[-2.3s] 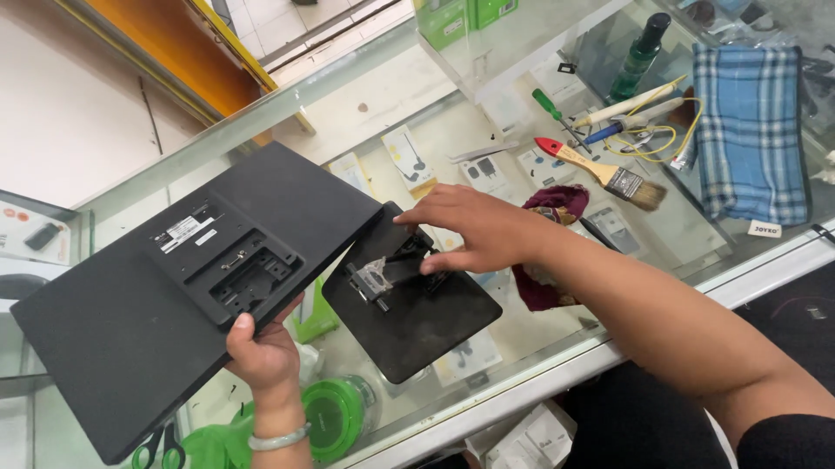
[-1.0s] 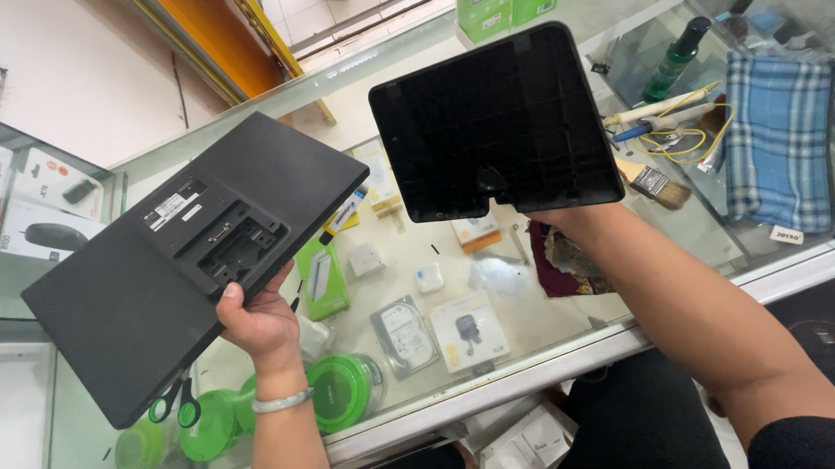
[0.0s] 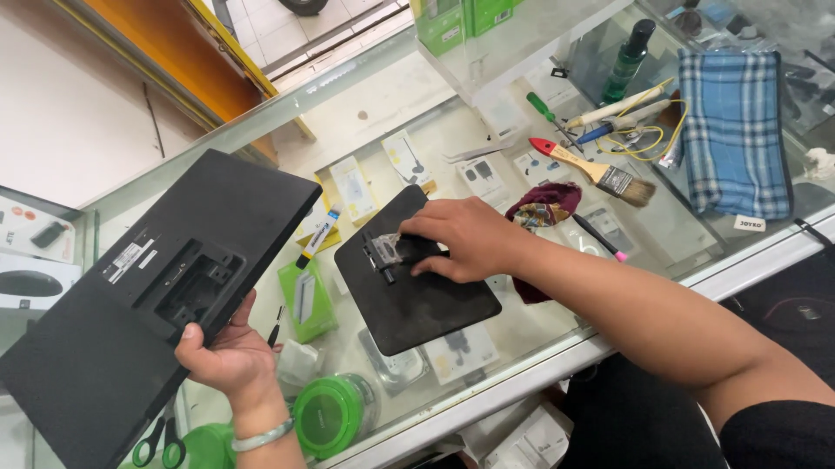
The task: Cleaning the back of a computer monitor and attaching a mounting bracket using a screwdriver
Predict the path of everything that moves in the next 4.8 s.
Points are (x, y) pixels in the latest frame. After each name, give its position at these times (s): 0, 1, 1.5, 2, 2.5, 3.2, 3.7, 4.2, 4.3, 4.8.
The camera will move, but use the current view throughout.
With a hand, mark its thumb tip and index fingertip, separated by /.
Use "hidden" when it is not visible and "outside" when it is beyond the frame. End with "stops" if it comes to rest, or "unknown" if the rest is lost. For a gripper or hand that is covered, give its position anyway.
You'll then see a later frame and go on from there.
black LG monitor: (150, 297) (205, 264) (203, 259) (204, 257) (198, 261) (180, 271) (178, 273) (163, 277) (171, 280) (180, 277)
left hand: (191, 327)/(203, 285) (214, 316)/(202, 274) (212, 316)/(215, 268) (214, 313)/(220, 269) (216, 315)/(220, 269) (266, 329)/(232, 301) (281, 335)/(243, 311) (277, 335)/(232, 310) (269, 335)/(233, 308) (300, 339)/(253, 313)
right hand: (415, 269)/(403, 231) (564, 137)/(580, 149) (608, 130)/(578, 113) (611, 116)/(594, 109) (603, 139)/(595, 147) (592, 131)/(596, 125) (596, 118)/(612, 113) (593, 123)/(607, 130) (575, 121)/(584, 124) (464, 187)/(464, 183)

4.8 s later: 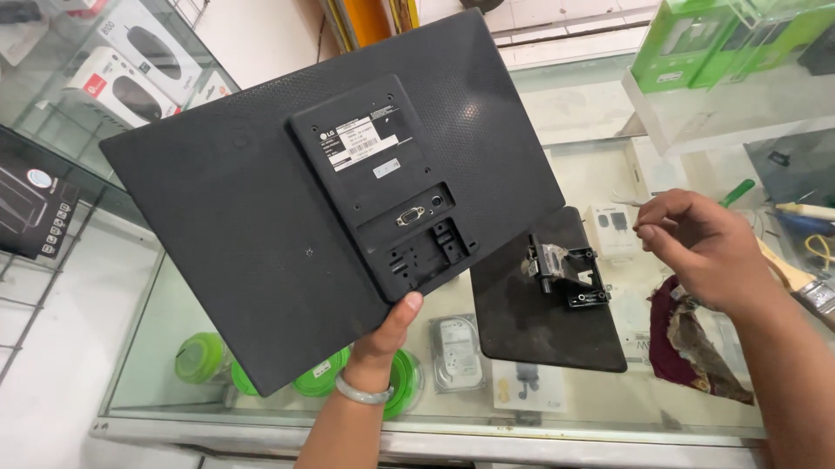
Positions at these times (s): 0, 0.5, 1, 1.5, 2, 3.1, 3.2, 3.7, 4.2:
black LG monitor: (346, 198) (321, 197) (354, 180) (361, 180) (344, 194) (386, 189) (405, 194) (485, 236) (473, 239)
left hand: (416, 299)/(386, 257) (369, 296)/(358, 240) (379, 278)/(372, 240) (368, 277)/(373, 226) (371, 290)/(375, 234) (417, 324)/(399, 269) (429, 336)/(418, 279) (477, 363)/(478, 306) (468, 364)/(458, 311)
right hand: (646, 229)/(649, 225) (708, 236)/(701, 233) outside/(826, 178) (781, 195)/(765, 185) (741, 195)/(759, 200) (725, 177)/(716, 167) (721, 178)/(711, 176) (668, 205)/(684, 210) (642, 261)/(617, 265)

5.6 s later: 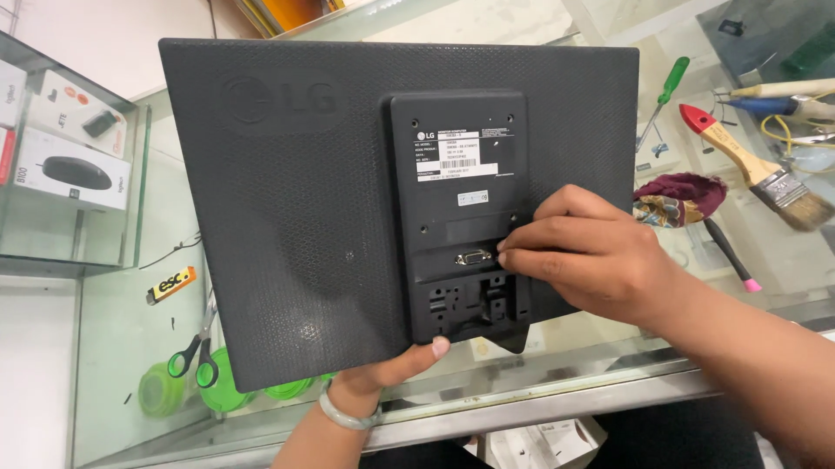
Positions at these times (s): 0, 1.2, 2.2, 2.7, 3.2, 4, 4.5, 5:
left hand: (439, 344)/(424, 280) (439, 343)/(428, 281) (440, 343)/(439, 274) (442, 342)/(440, 277) (447, 345)/(444, 284) (458, 346)/(436, 291) (450, 354)/(443, 293) (451, 351)/(427, 289)
right hand: (533, 264)/(507, 259) (532, 259)/(525, 251) (522, 253)/(510, 259) (532, 243)/(508, 262) (518, 259)/(508, 259) (522, 262)/(514, 265) (595, 226)/(556, 247) (559, 261)/(516, 269)

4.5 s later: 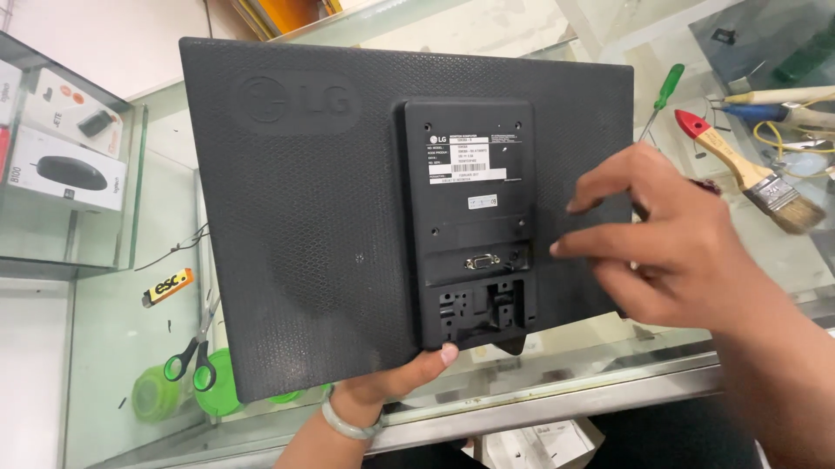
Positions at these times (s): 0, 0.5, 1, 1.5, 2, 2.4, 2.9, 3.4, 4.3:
black LG monitor: (411, 215) (412, 216) (410, 213) (410, 214) (410, 212) (410, 213) (409, 215) (429, 231) (460, 297)
left hand: (449, 354)/(442, 294) (449, 352)/(426, 290) (448, 352)/(424, 293) (452, 351)/(435, 292) (451, 352)/(447, 290) (453, 350)/(439, 295) (451, 353)/(435, 293) (444, 383)/(422, 318) (497, 417)/(462, 365)
right hand: (594, 228)/(557, 248) (559, 262)/(517, 270) (553, 262)/(510, 267) (535, 269)/(510, 263) (529, 263)/(506, 258) (529, 264)/(511, 257) (533, 269)/(506, 257) (570, 317)/(540, 296) (590, 337)/(557, 376)

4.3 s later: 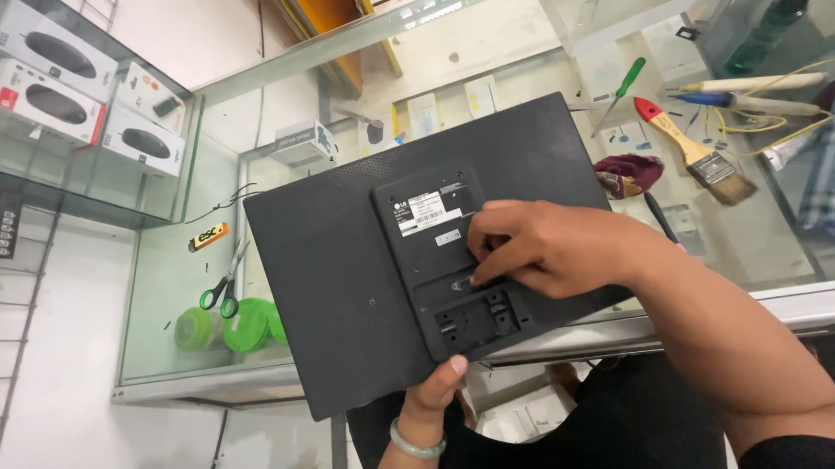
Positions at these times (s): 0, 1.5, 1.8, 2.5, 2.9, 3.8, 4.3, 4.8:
black LG monitor: (437, 254) hidden (430, 316) (472, 260) (473, 256) (480, 250) (475, 247) (471, 243)
right hand: (504, 258)/(475, 287) (483, 335)/(481, 355) (488, 325)/(487, 327) (530, 155)/(524, 152) (538, 131)/(539, 127) (572, 98)/(575, 93) (589, 97)/(596, 96) (557, 108)/(553, 110)

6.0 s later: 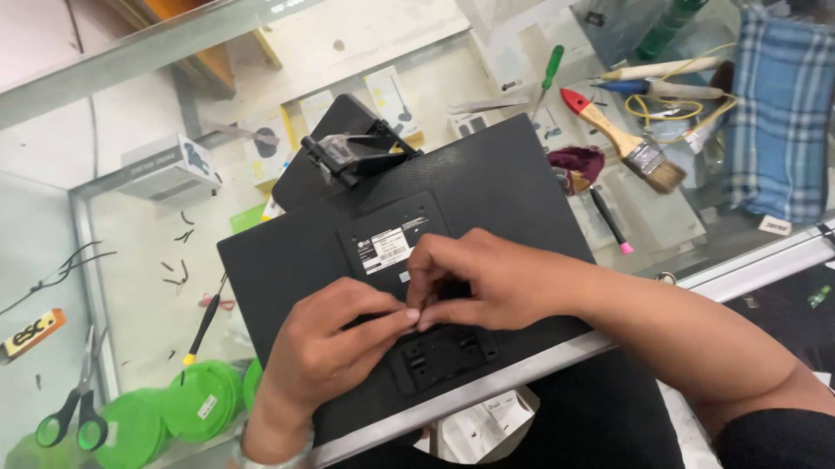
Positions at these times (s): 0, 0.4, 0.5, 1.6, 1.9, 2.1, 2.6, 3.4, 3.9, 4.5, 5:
green-handled screwdriver: (545, 82) (545, 82) (545, 82) (567, 38) (567, 60) (563, 82) (518, 200) (501, 207) (502, 209) (491, 227) (498, 227)
left hand: (402, 324)/(416, 313) (409, 322)/(403, 321) (405, 314)/(401, 315) (432, 327)/(429, 322) (434, 314)/(430, 313) (437, 313)/(425, 317) (439, 296)/(439, 280) (407, 264)/(403, 254) (404, 265)/(399, 254) (400, 260)/(395, 246) (375, 262)/(387, 235)
right hand: (422, 321)/(423, 291) (419, 321)/(418, 298) (431, 263)/(435, 243) (573, 61)/(575, 35) (553, 76)/(562, 56) (546, 99)/(563, 74) (524, 209)/(534, 119) (511, 211)/(542, 177) (511, 211)/(545, 177) (500, 238)/(538, 208) (509, 235)/(539, 187)

